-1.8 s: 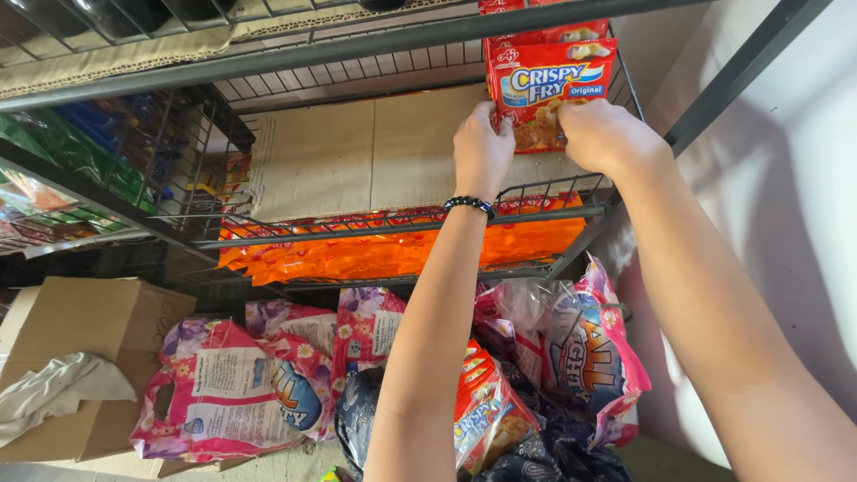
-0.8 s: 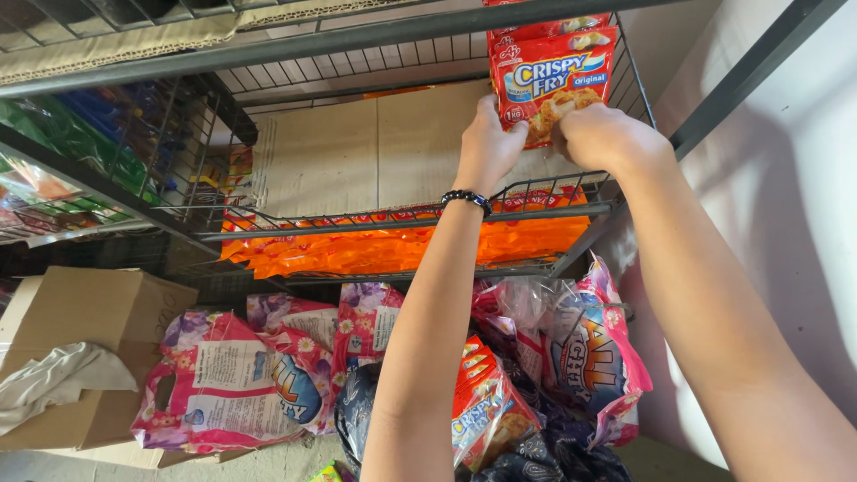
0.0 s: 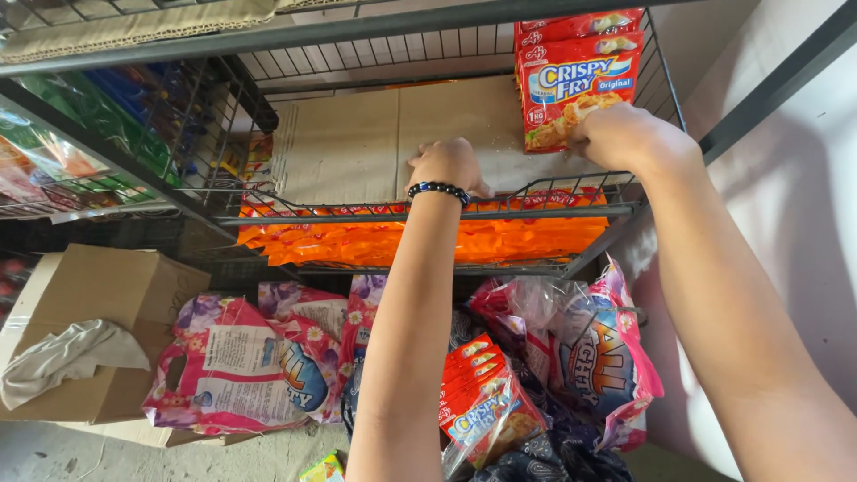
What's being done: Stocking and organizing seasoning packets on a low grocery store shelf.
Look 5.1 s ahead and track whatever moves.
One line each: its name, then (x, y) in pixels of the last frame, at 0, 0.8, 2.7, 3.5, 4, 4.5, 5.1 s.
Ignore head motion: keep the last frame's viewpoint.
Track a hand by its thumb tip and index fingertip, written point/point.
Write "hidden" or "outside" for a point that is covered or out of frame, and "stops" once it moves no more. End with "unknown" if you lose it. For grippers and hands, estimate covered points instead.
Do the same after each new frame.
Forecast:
red Crispy Fry seasoning packet: (578, 94) (578, 95) (541, 122) stops
red Crispy Fry seasoning packet: hidden hidden (459, 434) (432, 409) (411, 397) (391, 380) (396, 376)
right hand: (590, 149)/(570, 147) (596, 146)/(573, 142) (451, 411)/(456, 402) (436, 383)/(439, 376) (441, 368)/(439, 357) (434, 380)/(429, 376) (428, 380)/(420, 373)

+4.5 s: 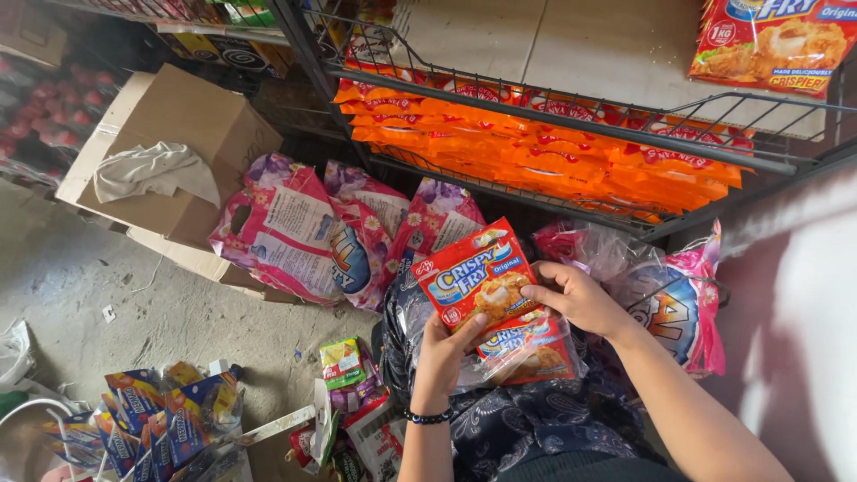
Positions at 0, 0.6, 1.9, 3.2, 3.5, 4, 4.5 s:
red Crispy Fry seasoning packet: (478, 278) (485, 277) (541, 242) (828, 5) (822, 12) (810, 5) (806, 5)
left hand: (477, 313)/(473, 297) (489, 313)/(488, 300) (499, 278)/(500, 275) (723, 32)/(719, 16) (721, 37)/(721, 21) (712, 50)/(709, 29) (708, 51)/(702, 24)
right hand: (524, 292)/(515, 287) (519, 290)/(508, 282) (597, 258)/(604, 221) outside (844, 44)/(836, 64) (841, 47)/(825, 45) (820, 59)/(810, 61)

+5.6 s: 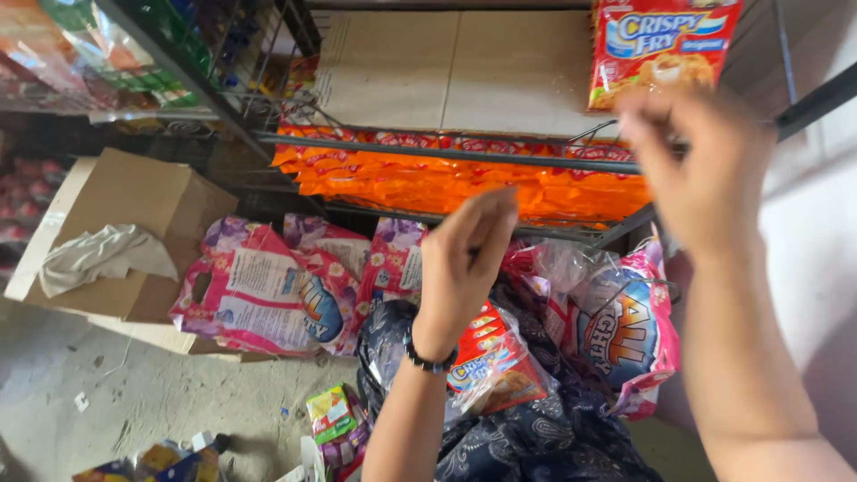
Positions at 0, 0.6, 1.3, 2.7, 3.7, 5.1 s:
red Crispy Fry seasoning packet: hidden (462, 363) (453, 353) (451, 347) (440, 348) (437, 306)
left hand: (508, 216)/(506, 191) (436, 366)/(428, 354) (429, 367)/(417, 353) (435, 366)/(428, 349) (439, 369)/(438, 355) (416, 328)/(438, 326)
right hand: (615, 124)/(620, 110) (470, 343)/(464, 334) (458, 341)/(460, 334) (448, 321)/(449, 314) (438, 313)/(434, 292) (472, 329)/(455, 315)

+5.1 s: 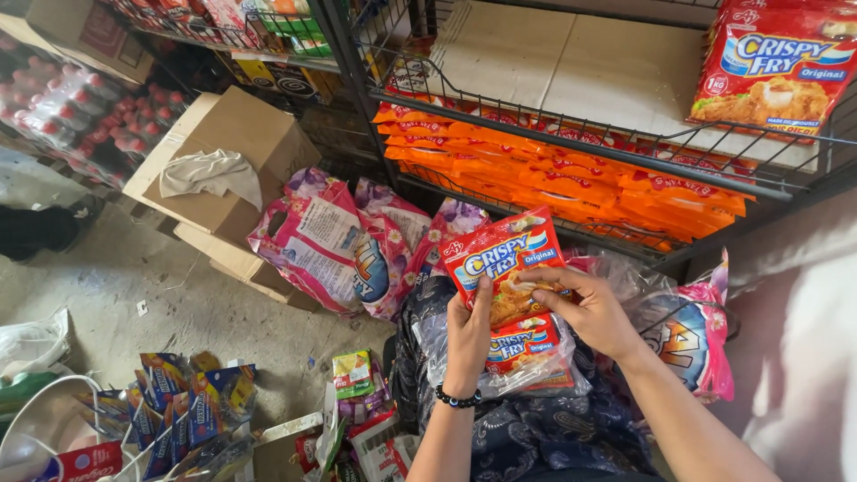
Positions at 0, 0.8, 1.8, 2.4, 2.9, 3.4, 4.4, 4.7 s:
red Crispy Fry seasoning packet: (508, 268) (508, 268) (515, 263) (531, 255) (542, 243) (548, 236) (619, 198) (656, 172)
left hand: (484, 281)/(502, 287) (484, 282)/(501, 284) (496, 276)/(508, 274) (525, 287)/(518, 267) (509, 285)/(509, 274) (509, 278)/(511, 267) (564, 243)/(567, 230) (579, 212)/(578, 205)
right hand: (536, 296)/(523, 279) (536, 297)/(523, 280) (545, 288)/(533, 274) (559, 283)/(549, 267) (573, 280)/(562, 258) (580, 285)/(572, 253) (669, 258)/(672, 228) (708, 235)/(713, 212)

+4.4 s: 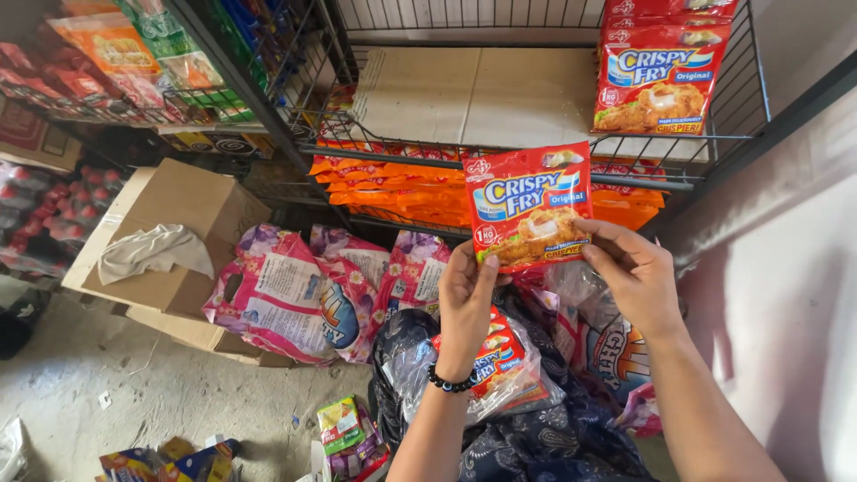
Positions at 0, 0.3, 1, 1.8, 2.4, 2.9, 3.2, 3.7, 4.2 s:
red Crispy Fry seasoning packet: (530, 206) (552, 178) (679, 27) (671, 88) stops
left hand: (491, 257)/(492, 244) (495, 227)/(495, 220) (591, 85)/(585, 70) (602, 119)/(596, 113) (604, 130)/(588, 109) (604, 122)/(590, 101) stops
right hand: (587, 251)/(583, 224) (610, 224)/(607, 204) (739, 83)/(731, 58) (703, 132)/(702, 138) (678, 125)/(687, 128) (652, 134)/(644, 128) (653, 137)/(644, 131) (655, 142)/(651, 133) (656, 142)/(652, 131)

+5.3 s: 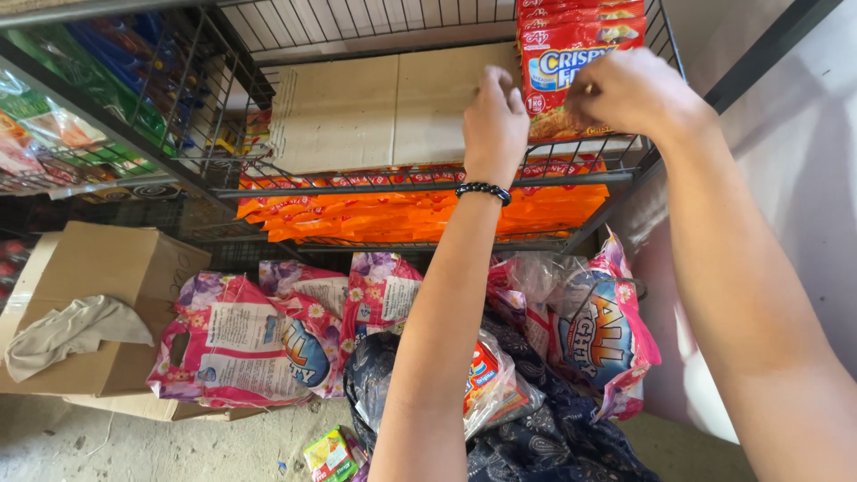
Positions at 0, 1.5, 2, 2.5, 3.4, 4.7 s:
red Crispy Fry seasoning packet: (580, 83) (521, 118) stops
left hand: (518, 91)/(505, 81) (427, 401)/(412, 383) (411, 385)/(405, 381) (410, 382)/(413, 374) (415, 382)/(420, 372) (416, 381)/(422, 370)
right hand: (580, 107)/(578, 104) (440, 384)/(434, 371) (440, 367)/(437, 360) (429, 362)/(428, 354) (423, 370)/(425, 360) (422, 375)/(428, 363)

